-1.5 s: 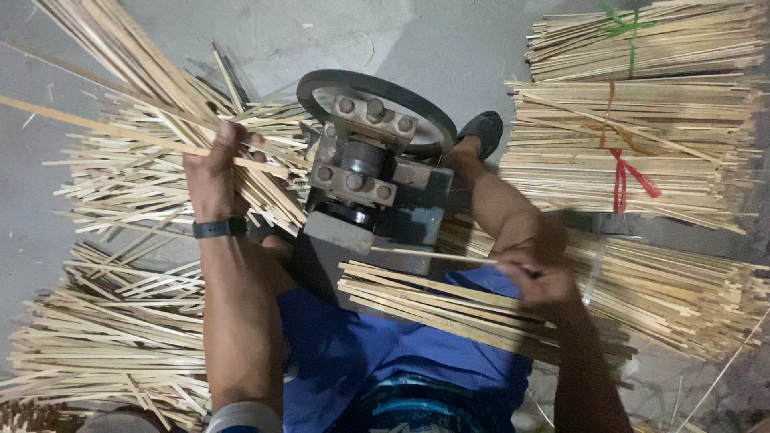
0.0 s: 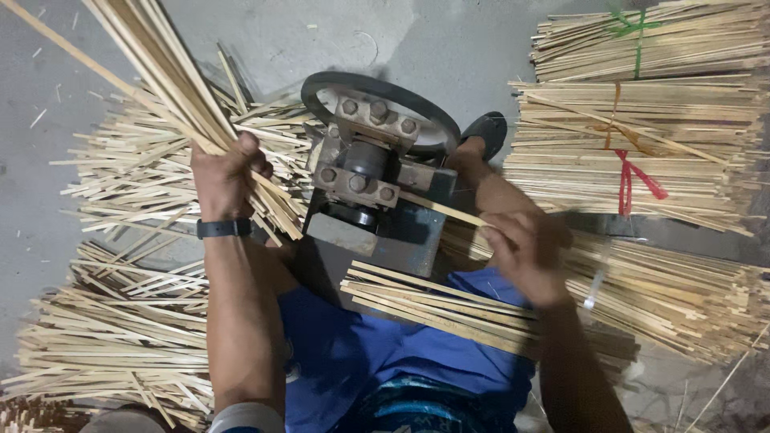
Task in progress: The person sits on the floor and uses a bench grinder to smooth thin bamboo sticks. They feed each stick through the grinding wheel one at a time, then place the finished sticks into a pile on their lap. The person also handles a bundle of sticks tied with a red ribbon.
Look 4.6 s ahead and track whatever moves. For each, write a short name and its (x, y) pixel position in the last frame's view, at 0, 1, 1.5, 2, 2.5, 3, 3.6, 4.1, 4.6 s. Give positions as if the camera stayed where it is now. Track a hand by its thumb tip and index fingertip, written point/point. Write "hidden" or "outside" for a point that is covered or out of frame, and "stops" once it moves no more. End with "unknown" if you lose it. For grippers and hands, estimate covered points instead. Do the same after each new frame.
loose bunch of bamboo strips: (192, 106) (174, 111) (192, 108) (194, 109) (165, 109) (195, 109) (162, 106) (198, 107) (137, 115)
thin bamboo stick: hidden (497, 240) (463, 214) (203, 121) hidden hidden hidden hidden hidden
thin bamboo stick: hidden hidden hidden (463, 290) (476, 218) (205, 124) hidden hidden hidden
thin bamboo stick: hidden hidden hidden hidden hidden (464, 299) (473, 218) (220, 129) hidden
thin bamboo stick: hidden hidden hidden hidden hidden hidden (484, 289) (471, 281) (487, 218)
left hand: (250, 132)/(224, 122) (235, 121)/(234, 125) (262, 137)/(243, 119) (253, 127)/(248, 122) (225, 121)/(224, 128) (253, 127)/(252, 128) (227, 124)/(225, 128) (256, 128)/(253, 126) (195, 121)/(207, 130)
right hand: (486, 234)/(496, 222) (531, 248)/(530, 246) (476, 234)/(478, 228) (468, 294)/(468, 292) (509, 225)/(505, 223) (460, 304)/(460, 297) (492, 228)/(500, 219) (465, 286)/(467, 280) (517, 230)/(521, 234)

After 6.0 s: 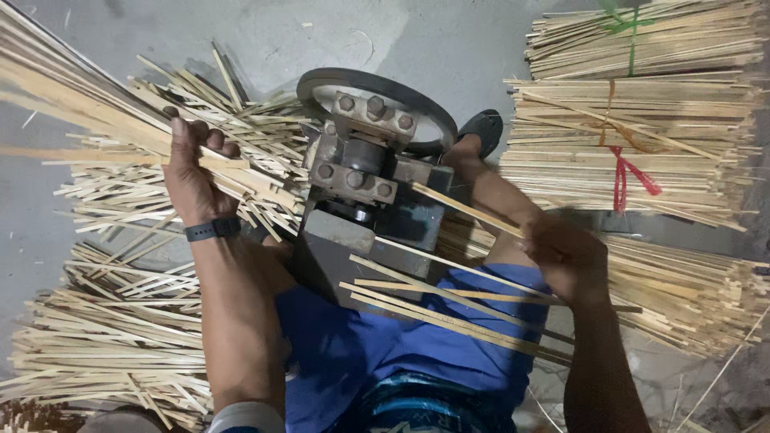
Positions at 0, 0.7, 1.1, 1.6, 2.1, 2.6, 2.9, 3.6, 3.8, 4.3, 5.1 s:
loose bunch of bamboo strips: (126, 123) (186, 110) (131, 115) (177, 110) (129, 118) (177, 108) (176, 109) (166, 109) (171, 108) (129, 115) (158, 117)
thin bamboo stick: (505, 226) (204, 124) hidden hidden hidden hidden hidden hidden hidden hidden hidden
thin bamboo stick: (481, 273) (479, 268) (482, 218) (225, 129) hidden hidden hidden hidden hidden hidden hidden
thin bamboo stick: (469, 303) (469, 303) (469, 303) (469, 301) (505, 231) (406, 194) hidden hidden hidden hidden hidden
thin bamboo stick: (493, 297) (493, 297) (493, 297) (493, 297) (493, 297) (493, 288) (492, 268) (408, 194) hidden hidden hidden
thin bamboo stick: hidden hidden hidden hidden (468, 329) (468, 329) (468, 329) (470, 328) (461, 314) (480, 264) (298, 158)
thin bamboo stick: hidden hidden hidden hidden (480, 337) (480, 337) (480, 337) (482, 335) (468, 320) (486, 283) (490, 285)
left hand: (173, 120)/(182, 113) (248, 129)/(245, 123) (181, 125)/(183, 110) (248, 128)/(247, 122) (187, 118)/(206, 125) (250, 129)/(244, 121) (235, 126)/(238, 125) (240, 129)/(231, 117) (241, 128)/(233, 118) (181, 119)/(192, 121) (232, 136)/(224, 121)
right hand: (524, 247)/(529, 239) (481, 271)/(479, 267) (501, 236)/(512, 222) (459, 306)/(461, 295) (540, 256)/(541, 246) (459, 288)/(464, 269) (503, 286)/(502, 280) (439, 316)/(441, 289) (444, 325)/(440, 313) (487, 265)/(485, 261) (464, 287)/(469, 272)

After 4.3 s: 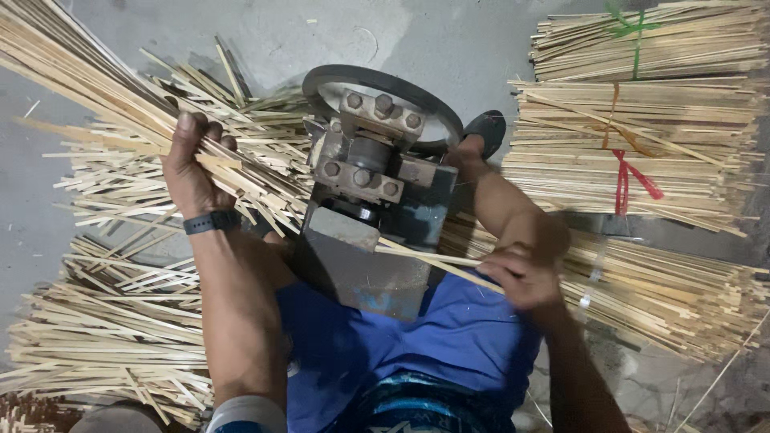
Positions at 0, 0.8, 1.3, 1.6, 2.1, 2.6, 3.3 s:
loose bunch of bamboo strips: (132, 108) (162, 110) (116, 124) (170, 103) (183, 109) (180, 99) (28, 186)
thin bamboo stick: (481, 265) (302, 154) hidden hidden hidden hidden hidden
thin bamboo stick: (487, 284) (490, 286) (483, 216) (423, 198) hidden hidden hidden
left hand: (185, 113)/(196, 116) (235, 132)/(227, 116) (164, 128)/(171, 129) (232, 136)/(216, 119) (236, 127)/(242, 125) (240, 119)/(224, 97) (126, 204)/(122, 186)
right hand: (488, 266)/(486, 261) (465, 287)/(470, 272) (501, 226)/(506, 222) (468, 220)/(469, 201) (452, 231)/(454, 221) (459, 229)/(459, 222) (197, 116)/(234, 125)

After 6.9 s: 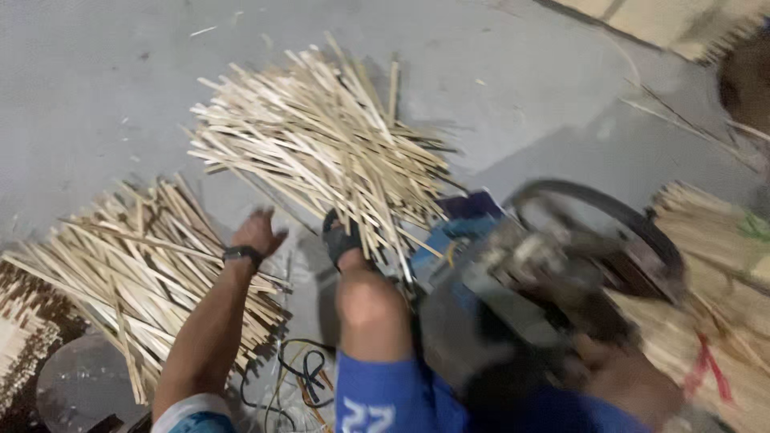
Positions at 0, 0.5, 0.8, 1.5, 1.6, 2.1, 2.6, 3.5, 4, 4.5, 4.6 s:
large bundle of bamboo strips: (704, 355) (704, 355) (704, 355) (704, 355) (704, 355) (704, 355) (704, 355) (687, 365) (654, 407) outside outside
red ribbon: (705, 361) (705, 361) (705, 361) (705, 361) (705, 361) (705, 361) (705, 361) (691, 360) (664, 395) outside outside
thin bamboo stick: hidden (607, 365) (588, 355) (417, 126) (383, 115) hidden hidden hidden hidden hidden hidden
left hand: (297, 224)/(276, 196) (429, 192)/(424, 178) (410, 183)/(405, 177) (439, 137)/(441, 135) (402, 119)/(406, 107) (176, 224)/(111, 235) outside (493, 406)/(493, 392) (529, 403)/(527, 381) outside/(737, 414) outside
right hand: (713, 400)/(708, 417) outside outside/(671, 430) (610, 404)/(605, 399) (601, 405)/(599, 400) (596, 401)/(594, 412) (669, 371)/(646, 361) (670, 350)/(657, 355) (641, 390)/(625, 398) outside outside

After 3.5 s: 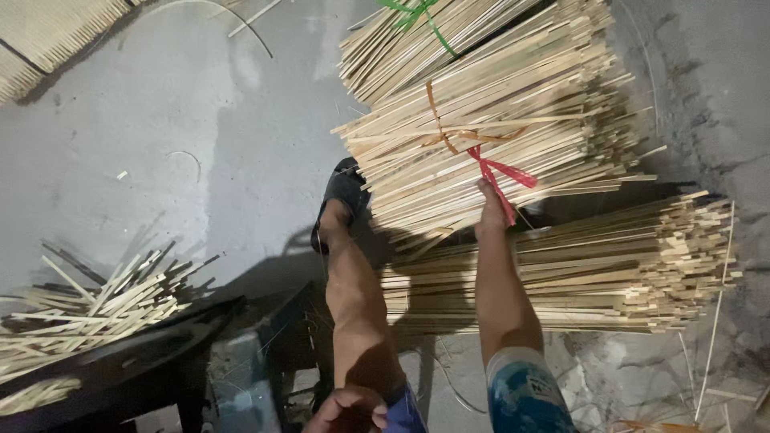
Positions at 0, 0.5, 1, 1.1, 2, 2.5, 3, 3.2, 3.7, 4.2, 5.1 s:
large bundle of bamboo strips: (496, 171) (512, 230) (693, 270) (673, 374) outside outside outside outside outside outside outside
red ribbon: (487, 168) (504, 218) (647, 396) outside outside outside hidden outside outside outside outside
left hand: (362, 426)/(369, 400) (347, 426)/(347, 394) (491, 411)/(425, 292) outside/(462, 297) outside outside outside outside outside outside outside/(316, 361)
right hand: (478, 172)/(488, 175) (496, 225)/(507, 233) (624, 366)/(652, 321) outside/(672, 390) outside/(297, 403) outside outside outside outside unknown

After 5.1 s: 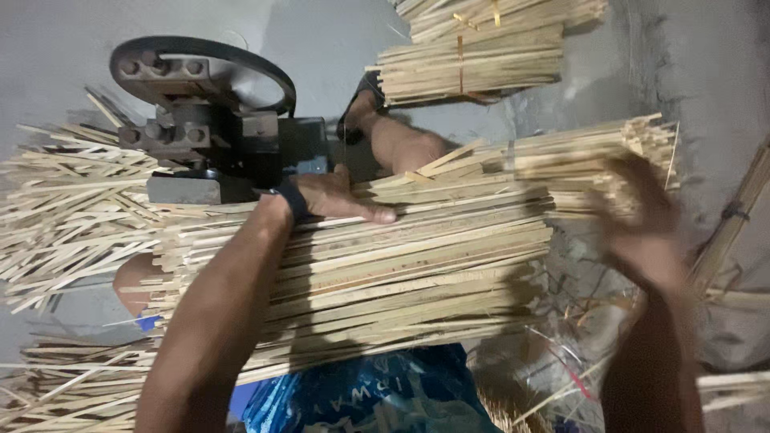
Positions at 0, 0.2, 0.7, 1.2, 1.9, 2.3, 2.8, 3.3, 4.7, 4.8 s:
large bundle of bamboo strips: (355, 271) (348, 268) (369, 279) (383, 274) (381, 273) (358, 263) stops
thin bamboo stick: hidden hidden hidden hidden hidden hidden (370, 146) (332, 145) (54, 121) (55, 119)
thin bamboo stick: hidden hidden hidden hidden hidden hidden (401, 169) hidden (351, 150) (320, 150)
left hand: (387, 220)/(347, 187) (392, 203)/(355, 184) (416, 236)/(396, 191) (141, 202)/(138, 201) (208, 203)/(214, 203) (150, 210)/(169, 205) (117, 143)/(133, 145) (127, 145)/(127, 143) (112, 137)/(132, 146) (110, 139)/(128, 144)
right hand: (587, 209)/(601, 178) (427, 149)/(430, 129) (458, 204)/(475, 198) (358, 172)/(348, 143) (352, 175)/(364, 188) (379, 213)/(369, 200) (386, 150)/(382, 147) (351, 150)/(342, 140) (354, 162)/(356, 144) (364, 177)/(371, 169)

